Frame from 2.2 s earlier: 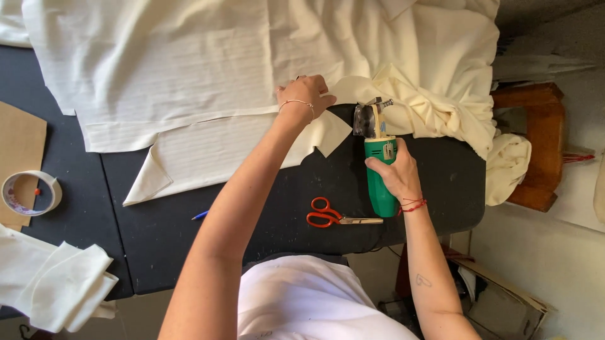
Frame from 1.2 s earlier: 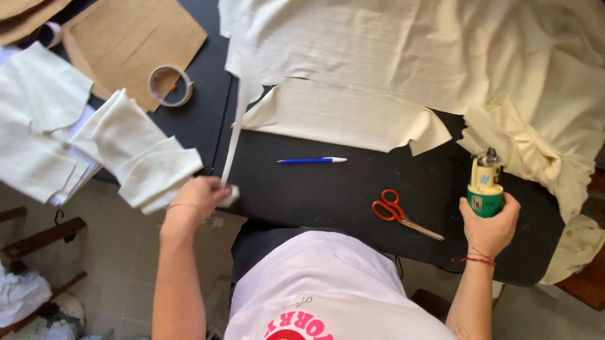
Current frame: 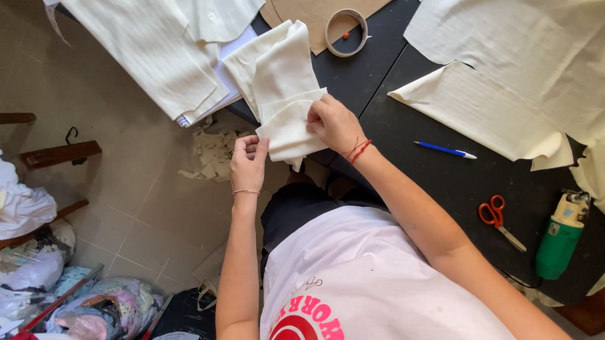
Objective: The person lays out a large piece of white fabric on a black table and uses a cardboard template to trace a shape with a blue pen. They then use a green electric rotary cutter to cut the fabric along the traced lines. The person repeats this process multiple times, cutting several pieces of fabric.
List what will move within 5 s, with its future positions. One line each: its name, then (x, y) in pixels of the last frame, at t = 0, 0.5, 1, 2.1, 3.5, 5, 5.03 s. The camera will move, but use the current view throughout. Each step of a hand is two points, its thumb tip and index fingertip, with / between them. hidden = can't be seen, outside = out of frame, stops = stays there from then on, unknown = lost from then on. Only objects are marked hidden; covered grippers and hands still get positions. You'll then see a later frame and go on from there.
long cut white fabric piece: (487, 113) (487, 113) (487, 113) (491, 107) (510, 103) (341, 103) (320, 102)
small folded white fabric piece: (291, 127) (293, 125) (300, 122) (589, 99) hidden hidden hidden
left hand: (264, 139)/(256, 141) (276, 135)/(260, 138) (270, 130)/(255, 134) (421, 92)/(434, 79) (537, 115)/(537, 98) (318, 106)/(307, 106) (297, 99)/(283, 103)
right hand: (309, 128)/(313, 122) (313, 121)/(315, 117) (338, 128)/(338, 124) (578, 120)/outside (593, 125)/(603, 120) (451, 133)/(458, 99) (451, 134)/(457, 101)

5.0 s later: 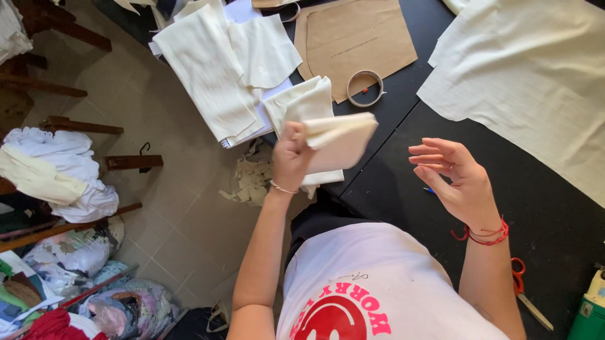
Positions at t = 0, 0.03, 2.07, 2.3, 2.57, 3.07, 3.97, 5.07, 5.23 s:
large white fabric sheet: (529, 80) (529, 80) outside outside outside (595, 187) (567, 172) (514, 141) (502, 146)
long cut white fabric piece: (338, 140) (321, 137) (214, 73) stops
left hand: (316, 139)/(308, 139) (300, 132)/(290, 134) outside unknown

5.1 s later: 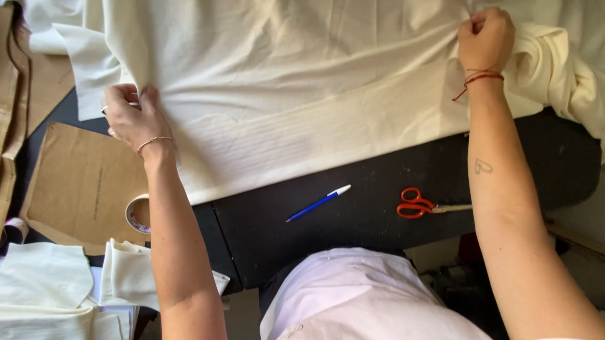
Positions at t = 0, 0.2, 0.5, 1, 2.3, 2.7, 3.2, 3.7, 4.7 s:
blue pen: (319, 203) (319, 203) (319, 203) (315, 209) (309, 202) (307, 205) (333, 197) (301, 203) (338, 104)
large white fabric sheet: (317, 85) (317, 91) (330, 82) stops
long cardboard template: (9, 94) (9, 94) (9, 94) (9, 94) outside outside outside (199, 294) (326, 142)
left hand: (147, 93)/(137, 96) (161, 96)/(149, 90) (313, 152)/(299, 125) (128, 144)/(129, 136) outside outside outside (253, 249)/(259, 228) (242, 192)/(217, 176)
right hand: (472, 22)/(472, 24) (460, 22)/(463, 27) (329, 146)/(333, 111) (327, 218)/(322, 201) (311, 212)/(313, 206) (310, 216)/(311, 211) (324, 215)/(320, 215) (305, 235)/(287, 227) (339, 126)/(352, 115)

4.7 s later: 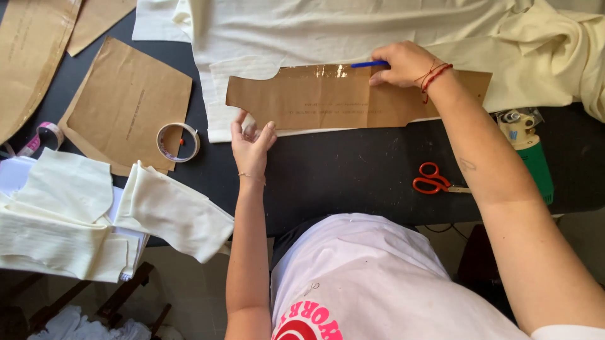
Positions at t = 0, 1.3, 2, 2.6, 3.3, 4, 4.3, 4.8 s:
blue pen: (372, 64) (359, 58) (303, 78) (242, 100) (212, 81) (244, 80) (279, 80) (299, 46)
left hand: (270, 123)/(248, 109) (287, 117)/(281, 103) (360, 123)/(349, 91) (352, 120)/(357, 90) (360, 118)/(346, 87) (362, 120)/(353, 86) (363, 118)/(354, 85) (352, 122)/(347, 94)
right hand: (370, 83)/(384, 74) (361, 79)/(362, 62) (288, 60)/(283, 45) (244, 130)/(243, 128) (206, 105)/(206, 103) (224, 91)/(221, 88) (256, 88)/(254, 85) (277, 66)/(278, 61)

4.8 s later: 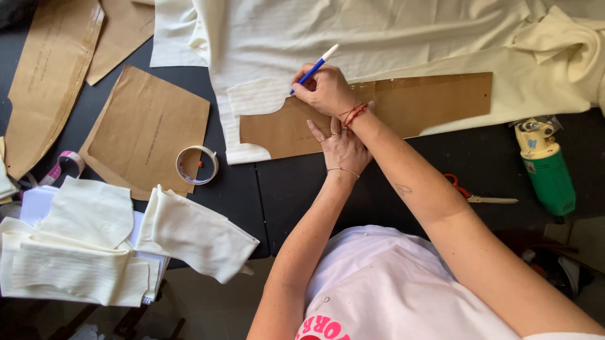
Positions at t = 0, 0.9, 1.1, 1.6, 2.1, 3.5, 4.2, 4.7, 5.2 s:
blue pen: (315, 68) (541, 79) (524, 101) (516, 127) (468, 139) outside outside outside (459, 339)
long cardboard template: (378, 110) (378, 110) (378, 110) (378, 110) (378, 110) (414, 203) outside outside hidden
left hand: (369, 138)/(363, 111) (385, 129)/(386, 102) (429, 120)/(447, 113) (451, 104)/(468, 103) (453, 104)/(463, 106) (399, 166)/(398, 158) outside outside (283, 243)/(280, 240)
right hand: (293, 88)/(294, 83) (508, 74)/(508, 69) (515, 83)/(518, 74) (511, 108)/(517, 100) (472, 126)/(478, 122) outside outside outside (447, 328)/(427, 313)

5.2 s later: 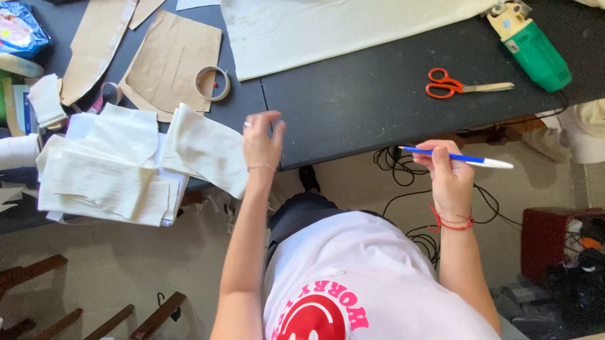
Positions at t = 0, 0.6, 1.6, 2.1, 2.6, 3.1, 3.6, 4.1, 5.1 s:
green electric rotary cutter: (529, 45) (529, 45) (529, 45) (529, 45) (529, 45) (529, 45) (529, 45) (522, 34) (499, 48)
blue pen: (456, 157) (381, 24) outside (383, 72) (331, 49) (262, 56) (332, 98) (339, 92) (353, 79)
roll of masking tape: (213, 83) (308, 94) (361, 86) (313, 77) (241, 71) (181, 102) (184, 104) (184, 104) hidden
left hand: (282, 122)/(279, 115) (302, 95)/(306, 109) (355, 83)/(357, 96) (324, 68)/(324, 82) (230, 58)/(233, 56) (192, 96)/(178, 77) (274, 51)/(259, 31) (377, 48)/(368, 18) (453, 19)/(463, 4)
right hand: (440, 145)/(422, 147) (337, 52)/(345, 54) (358, 36)/(372, 53) (329, 52)/(328, 53) (290, 31)/(292, 34) (264, 63)/(267, 31) (340, 94)/(337, 81) (516, 53)/(548, 17) (480, 33)/(503, 31)

